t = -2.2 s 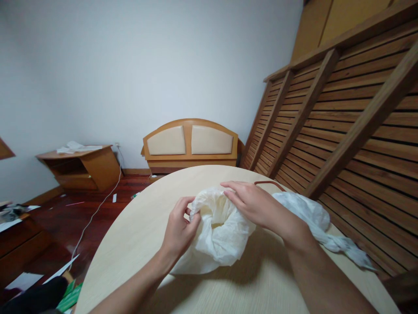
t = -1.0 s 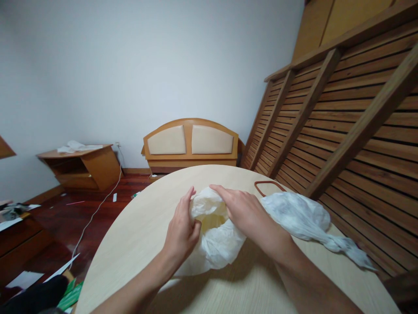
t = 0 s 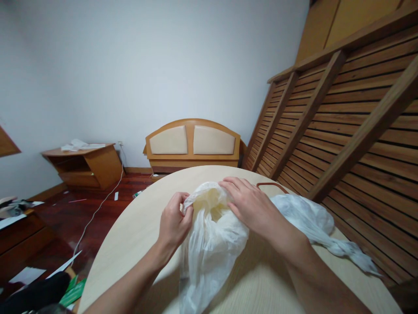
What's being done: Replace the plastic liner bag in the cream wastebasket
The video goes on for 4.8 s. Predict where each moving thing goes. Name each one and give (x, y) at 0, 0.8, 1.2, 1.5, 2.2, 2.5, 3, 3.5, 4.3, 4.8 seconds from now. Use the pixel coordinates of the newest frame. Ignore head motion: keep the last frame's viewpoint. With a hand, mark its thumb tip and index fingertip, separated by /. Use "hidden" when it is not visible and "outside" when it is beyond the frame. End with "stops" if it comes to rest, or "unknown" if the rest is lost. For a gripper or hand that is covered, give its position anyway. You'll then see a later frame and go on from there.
white plastic liner bag: (210, 242) (200, 241) (206, 250) (208, 253) (218, 261) (217, 261) (219, 260) (224, 263) (212, 251) (223, 245)
cream wastebasket: (214, 227) (211, 223) (214, 226) (216, 228) (224, 236) (224, 236) (226, 237) (228, 238) (217, 227) (222, 226)
left hand: (188, 205)/(191, 202) (185, 202)/(186, 199) (190, 208)/(192, 206) (196, 211)/(196, 211) (202, 221)/(205, 220) (202, 218)/(204, 217) (204, 220)/(206, 220) (205, 222)/(207, 221) (193, 208)/(193, 205) (197, 209)/(199, 204)
right hand: (231, 200)/(218, 186) (201, 249)/(199, 221) (199, 230)/(209, 230) (215, 220)/(209, 217) (214, 226)/(202, 218) (216, 227)/(208, 219) (219, 223)/(211, 218) unknown

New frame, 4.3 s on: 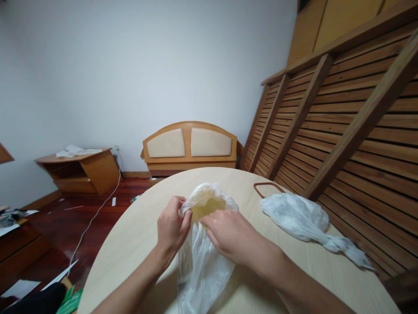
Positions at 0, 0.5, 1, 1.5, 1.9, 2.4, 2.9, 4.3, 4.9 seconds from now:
white plastic liner bag: (205, 250) (216, 243) (241, 245) (240, 237) (240, 233) (241, 231) (238, 231) (229, 230) (231, 234)
cream wastebasket: (210, 227) (215, 226) (229, 227) (230, 221) (230, 221) (230, 219) (229, 223) (226, 225) (229, 228)
left hand: (186, 209)/(186, 206) (191, 210)/(192, 205) (225, 193)/(222, 178) (215, 193)/(219, 193) (216, 197)/(220, 193) (217, 190)/(219, 189) (224, 194)/(224, 186) (223, 194)/(226, 188) (223, 195)/(223, 195)
right hand: (210, 227)/(208, 229) (237, 198)/(232, 201) (245, 192)/(238, 191) (239, 193)/(232, 183) (237, 191)/(230, 194) (235, 192)/(231, 181) (231, 189)/(223, 183) (235, 193)/(228, 193) (234, 196)/(226, 196)

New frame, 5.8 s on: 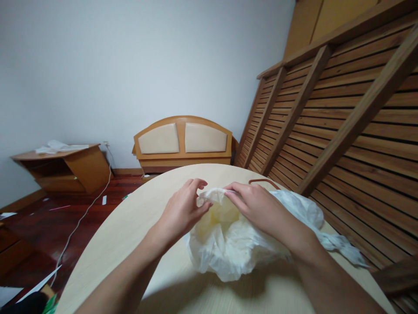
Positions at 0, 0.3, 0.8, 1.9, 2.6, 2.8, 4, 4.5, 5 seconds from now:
white plastic liner bag: (227, 240) (232, 236) (236, 240) (231, 254) (228, 252) (228, 256) (233, 248) (232, 251) (222, 244)
cream wastebasket: (219, 234) (220, 229) (224, 230) (226, 244) (225, 242) (225, 245) (229, 243) (229, 244) (223, 236)
left hand: (210, 202)/(208, 187) (206, 201)/(210, 187) (207, 210)/(217, 188) (220, 202)/(222, 200) (217, 200)/(219, 201) (220, 203)/(220, 200) (217, 203)/(219, 203) (216, 204)/(218, 204) (208, 195)/(208, 197)
right hand: (227, 192)/(224, 196) (233, 193)/(227, 189) (234, 189)/(226, 189) (223, 201)/(212, 194) (226, 194)/(217, 192) (225, 203)/(216, 203) (227, 226)/(215, 224) (226, 223)/(215, 224) (222, 201)/(217, 186)

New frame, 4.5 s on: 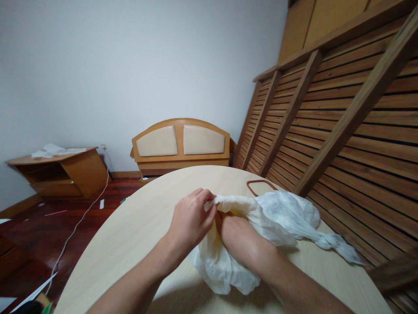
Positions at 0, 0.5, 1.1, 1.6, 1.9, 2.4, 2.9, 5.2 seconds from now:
white plastic liner bag: (229, 251) (218, 244) (219, 251) (217, 249) (218, 245) (218, 245) (217, 249) (227, 250)
cream wastebasket: (225, 244) (220, 237) (220, 240) (219, 240) (218, 238) (218, 238) (216, 240) (225, 243)
left hand: (213, 205)/(214, 206) (205, 197)/(205, 199) (209, 202)/(208, 201) (211, 202)/(209, 196) (209, 203)/(205, 198) (204, 208)/(208, 191) (200, 204)/(204, 200) (209, 209)/(218, 202)
right hand: (223, 225)/(212, 226) (218, 203)/(214, 187) (222, 199)/(211, 195) (219, 200)/(208, 197) (215, 201)/(209, 188) (222, 197)/(209, 191) (216, 199)/(206, 195) unknown

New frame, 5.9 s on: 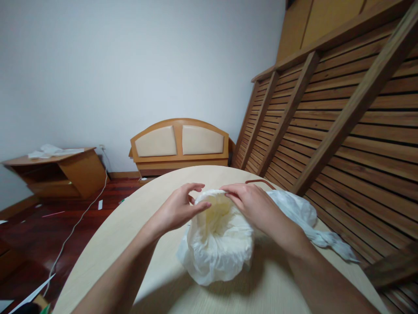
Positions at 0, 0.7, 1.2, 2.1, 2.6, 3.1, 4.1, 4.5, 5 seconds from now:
white plastic liner bag: (217, 239) (215, 253) (214, 256) (225, 256) (227, 251) (229, 251) (228, 252) (225, 251) (221, 249)
cream wastebasket: (219, 234) (213, 240) (213, 243) (218, 242) (221, 241) (222, 241) (220, 242) (220, 241) (215, 240)
left hand: (209, 201)/(205, 187) (209, 197)/(210, 194) (208, 203)/(206, 198) (209, 205)/(208, 195) (206, 200)/(208, 202) (204, 201)/(211, 199) (208, 205)/(210, 200) (206, 201)/(207, 202) (204, 201)/(206, 199)
right hand: (226, 195)/(216, 193) (221, 199)/(218, 193) (216, 199)/(212, 196) (217, 201)/(205, 196) (219, 201)/(210, 196) (225, 199)/(217, 197) (219, 199)/(211, 192) (224, 200)/(218, 195) (218, 207)/(214, 185)

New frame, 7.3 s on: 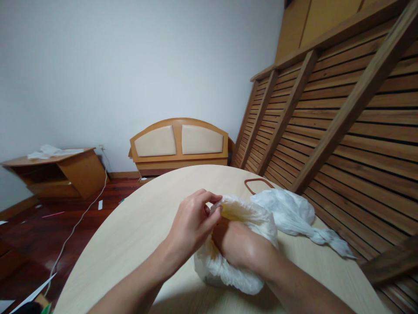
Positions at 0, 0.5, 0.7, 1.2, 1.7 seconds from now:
white plastic liner bag: (235, 244) (231, 238) (229, 236) (219, 233) (220, 226)
cream wastebasket: (225, 244) (224, 240) (223, 238) (217, 232) (219, 228)
left hand: (218, 208)/(223, 204) (214, 206)/(219, 203) (213, 204)/(217, 202) (208, 196)/(209, 196) (206, 195)/(207, 192)

